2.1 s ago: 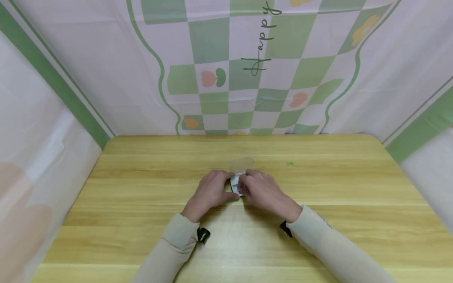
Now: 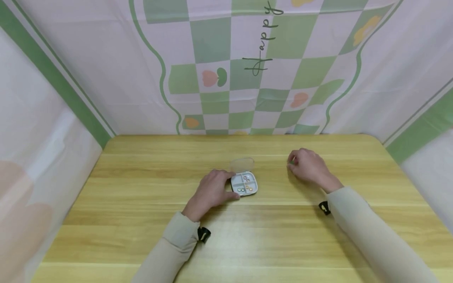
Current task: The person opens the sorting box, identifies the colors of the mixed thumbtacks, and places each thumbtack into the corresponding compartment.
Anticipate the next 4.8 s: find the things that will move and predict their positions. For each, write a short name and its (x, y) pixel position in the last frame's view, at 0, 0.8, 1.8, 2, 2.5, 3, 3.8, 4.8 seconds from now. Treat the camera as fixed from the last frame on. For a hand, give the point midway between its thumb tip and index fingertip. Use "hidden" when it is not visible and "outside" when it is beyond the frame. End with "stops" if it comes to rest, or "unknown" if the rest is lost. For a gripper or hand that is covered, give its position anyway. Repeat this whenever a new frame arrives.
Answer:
green thumbtack: (290, 163) hidden hidden hidden (264, 171) (250, 176) hidden (241, 181)
right hand: (298, 165) (298, 165) (290, 167) (284, 169) (272, 173) (260, 179) (251, 180) (256, 180)

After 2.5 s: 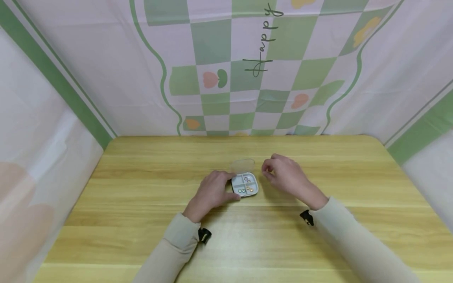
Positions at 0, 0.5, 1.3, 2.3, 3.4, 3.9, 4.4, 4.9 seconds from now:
green thumbtack: (265, 172) (251, 177) hidden (241, 182) stops
right hand: (273, 174) (260, 180) (252, 181) (256, 181) (283, 172) (295, 168) (301, 166) (301, 165)

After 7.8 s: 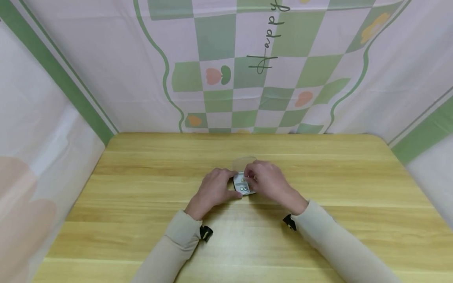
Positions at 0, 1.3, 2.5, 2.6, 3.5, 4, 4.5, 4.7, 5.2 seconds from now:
left hand: (249, 184) (250, 187) (249, 185) (249, 185) (244, 192) (244, 192) (247, 186) stops
right hand: (255, 179) (253, 178) (266, 168) (265, 167) (265, 161) (262, 172) (260, 182) stops

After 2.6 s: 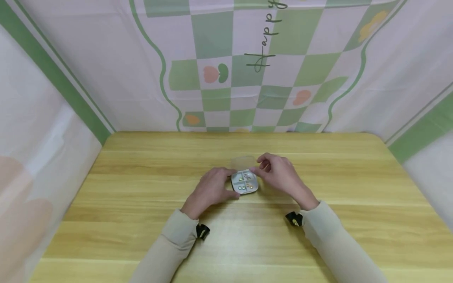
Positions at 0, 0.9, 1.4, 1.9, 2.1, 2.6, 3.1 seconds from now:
right hand: (263, 166) (263, 160) (260, 171) (258, 181) stops

